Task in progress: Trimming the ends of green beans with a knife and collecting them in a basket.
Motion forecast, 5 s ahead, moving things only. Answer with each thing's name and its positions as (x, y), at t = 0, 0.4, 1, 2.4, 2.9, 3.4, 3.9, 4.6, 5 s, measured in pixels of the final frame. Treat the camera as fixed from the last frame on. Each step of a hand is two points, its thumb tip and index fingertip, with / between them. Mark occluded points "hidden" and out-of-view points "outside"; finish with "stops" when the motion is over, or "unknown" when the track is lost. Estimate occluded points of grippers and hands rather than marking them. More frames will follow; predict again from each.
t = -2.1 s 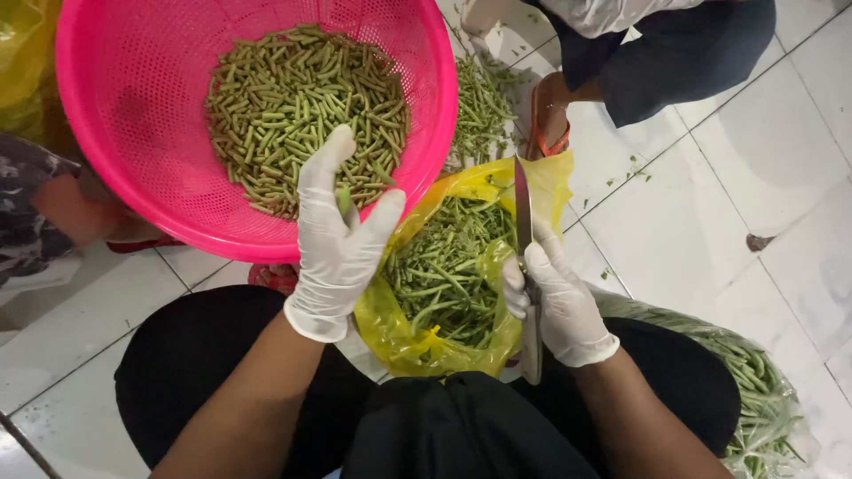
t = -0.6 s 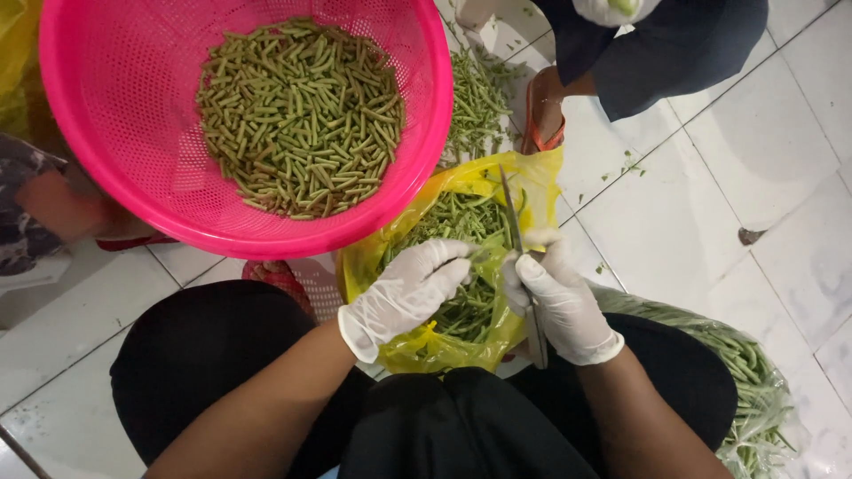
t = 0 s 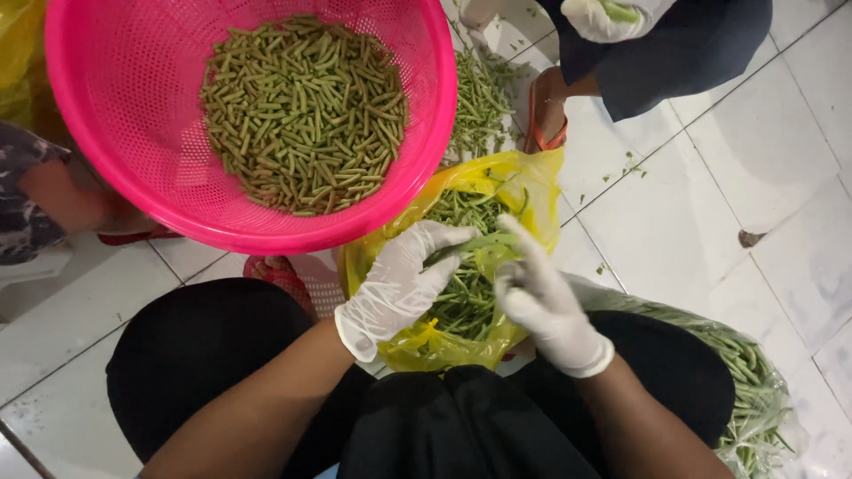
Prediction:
kitchen knife with pale handle: (506, 272) (492, 278) (499, 263) (549, 266) (512, 281) (474, 240) (410, 243) (372, 184) (355, 194)
green bean: (477, 243) (457, 242) (446, 257) (495, 257) (478, 252) (438, 224) (380, 215) (361, 177) (358, 177)
left hand: (460, 254)/(474, 228) (443, 254)/(447, 234) (443, 265)/(449, 246) (491, 262)/(502, 244) (477, 260)/(486, 236) (431, 254)/(429, 237) (361, 244)/(362, 227) (334, 210)/(342, 196) (321, 201)/(323, 193)
right hand: (504, 297)/(506, 219) (474, 272)/(478, 215) (525, 263)/(479, 278) (565, 260)/(510, 233) (506, 269)/(480, 248) (466, 231)/(452, 198) (400, 235)/(384, 211) (357, 166)/(355, 175) (331, 189)/(346, 180)

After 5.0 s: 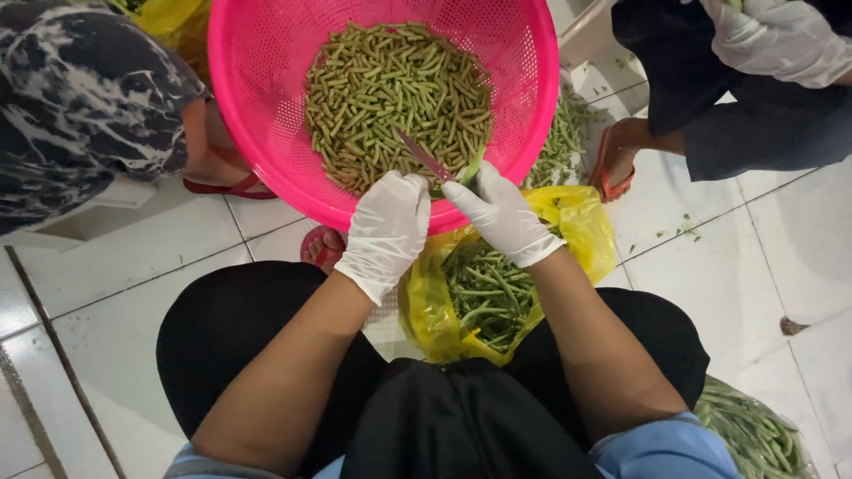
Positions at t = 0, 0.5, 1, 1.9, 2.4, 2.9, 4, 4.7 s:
kitchen knife with pale handle: (459, 190) (481, 173) (458, 203) (629, 195) (720, 279) (725, 301) (668, 298) (593, 308)
green bean: (463, 176) (445, 168) (456, 168) hidden hidden hidden hidden hidden
left hand: (422, 190)/(425, 183) (431, 182)/(432, 178) (438, 186)/(438, 177) (490, 260)/(490, 252) (517, 297)/(517, 307) (612, 283)/(614, 265) (626, 270)/(626, 260) (617, 275)/(621, 262)
right hand: (441, 181)/(452, 176) (482, 159)/(465, 127) (458, 201)/(451, 179) (669, 143)/(623, 143) (773, 250)/(709, 258) (760, 282)/(682, 277) (696, 281)/(642, 318) (605, 307)/(585, 279)

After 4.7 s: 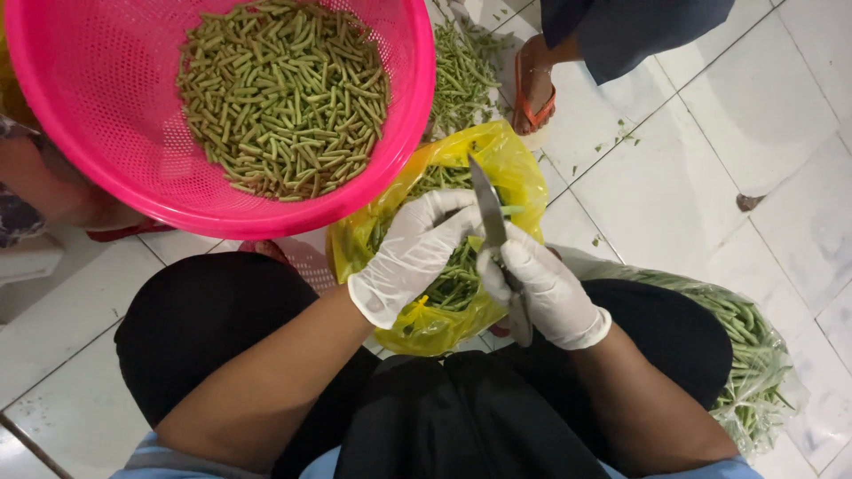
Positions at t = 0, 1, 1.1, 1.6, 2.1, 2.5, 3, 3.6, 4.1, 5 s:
kitchen knife with pale handle: (499, 250) (472, 218) (449, 215) (372, 200) (325, 190) (335, 174) (417, 145) (544, 199) (561, 240) (535, 233)
green bean: (487, 212) (438, 197) (427, 192) (339, 182) (307, 167) (322, 158) hidden hidden hidden hidden
left hand: (494, 211)/(497, 197) (411, 221)/(409, 221) (396, 219)/(392, 216) (310, 214)/(307, 221) (279, 208)/(274, 214) (292, 197)/(284, 203) (413, 245)/(413, 241) (424, 240)/(426, 249) (486, 245)/(485, 233) (470, 222)/(469, 246)
right hand: (507, 246)/(487, 222) (468, 205)/(448, 188) (447, 210)/(432, 191) (376, 202)/(355, 179) (317, 181)/(333, 189) (318, 156)/(328, 171) (403, 129)/(389, 118) (544, 186)/(519, 180) (566, 223)/(540, 197) (543, 214)/(511, 220)

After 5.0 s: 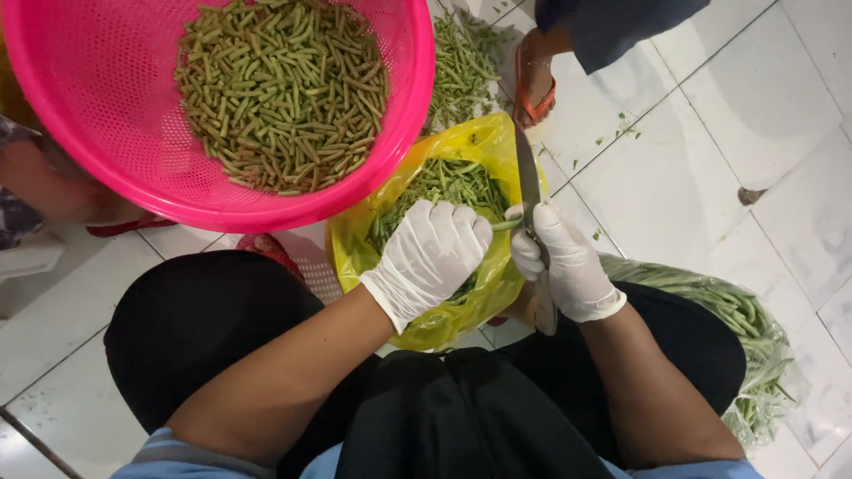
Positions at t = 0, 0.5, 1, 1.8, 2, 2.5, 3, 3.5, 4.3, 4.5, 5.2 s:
kitchen knife with pale handle: (534, 224) (541, 224) (533, 228) (537, 232) (531, 235) (505, 239) (412, 214) (353, 151) (405, 204) (408, 212) (373, 193)
green bean: (498, 225) (494, 216) (446, 192) (449, 179) (487, 211) (485, 217) (412, 186) (322, 169) (378, 172) (384, 175) (361, 162)
left hand: (468, 211)/(467, 236) (489, 210)/(503, 212) (447, 189)/(449, 180) (462, 206)/(474, 199) (475, 243)/(491, 230) (451, 252)/(451, 241) (384, 219)/(377, 205) (313, 185)/(314, 163) (367, 188)/(368, 179) (367, 193)/(371, 184) (342, 197)/(337, 196)
right hand: (541, 204)/(509, 211) (559, 189)/(515, 212) (553, 191)/(510, 248) (535, 228)/(500, 219) (534, 240)/(509, 200) (502, 229)/(490, 216) (409, 213)/(395, 190) (329, 128)/(325, 128) (388, 191)/(375, 170) (384, 202)/(371, 174) (340, 176)/(347, 178)

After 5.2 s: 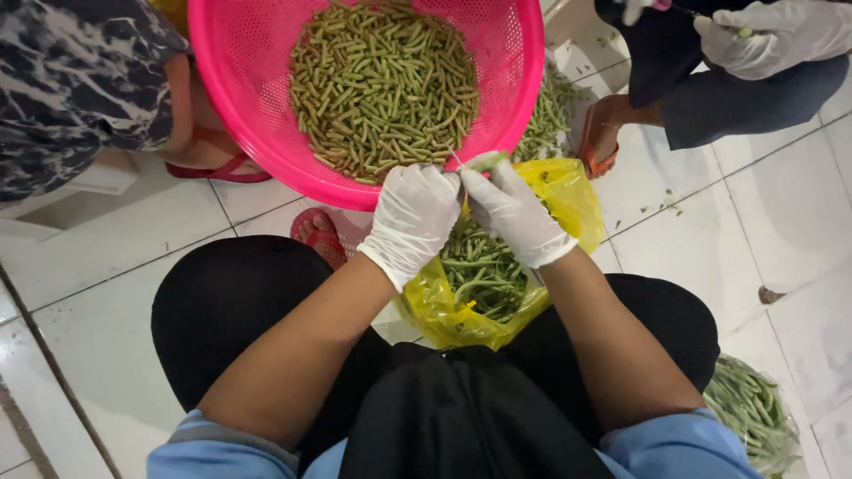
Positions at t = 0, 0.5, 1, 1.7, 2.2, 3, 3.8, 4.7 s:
kitchen knife with pale handle: (486, 193) (501, 157) (621, 187) (631, 272) (618, 262) (629, 262) (558, 216) (456, 166)
green bean: (479, 164) (483, 100) hidden hidden hidden hidden hidden hidden
green bean: hidden hidden hidden (598, 241) (608, 240) (543, 203) (520, 217) (447, 166)
left hand: (447, 191)/(445, 189) (465, 220)/(453, 221) (471, 267)/(472, 275) (601, 246)/(591, 234) (612, 228)/(584, 249) (539, 199)/(561, 167) (513, 241)/(507, 223) (408, 177)/(407, 190)
right hand: (463, 171)/(464, 175) (484, 134)/(479, 121) (633, 164)/(589, 156) (637, 261)/(618, 233) (627, 241)/(600, 238) (630, 247)/(598, 232) (562, 207)/(546, 175) (450, 149)/(436, 155)

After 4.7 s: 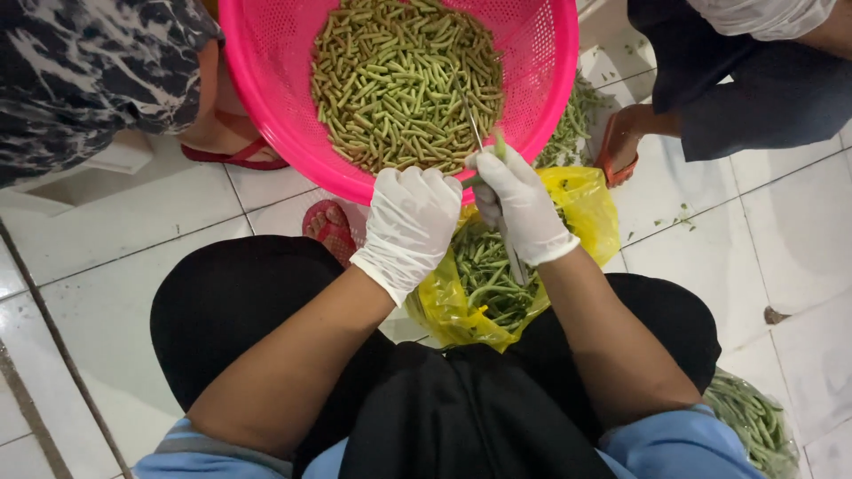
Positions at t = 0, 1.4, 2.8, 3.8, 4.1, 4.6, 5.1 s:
kitchen knife with pale handle: (489, 173) (614, 145) (673, 307) (596, 258) (573, 252) (533, 200) (505, 183)
green bean: hidden hidden (633, 273) (537, 152) (529, 190) (490, 159) (477, 137)
left hand: (440, 181)/(437, 195) (471, 222)/(480, 214) (602, 257)/(590, 272) (551, 174)/(546, 166) (535, 207)/(534, 191) (456, 179)/(455, 168) (441, 165)/(432, 164)
right hand: (484, 155)/(468, 160) (622, 131)/(594, 92) (676, 298)/(661, 269) (599, 231)/(589, 204) (571, 223)/(558, 178) (522, 172)/(508, 142) (485, 149)/(474, 126)

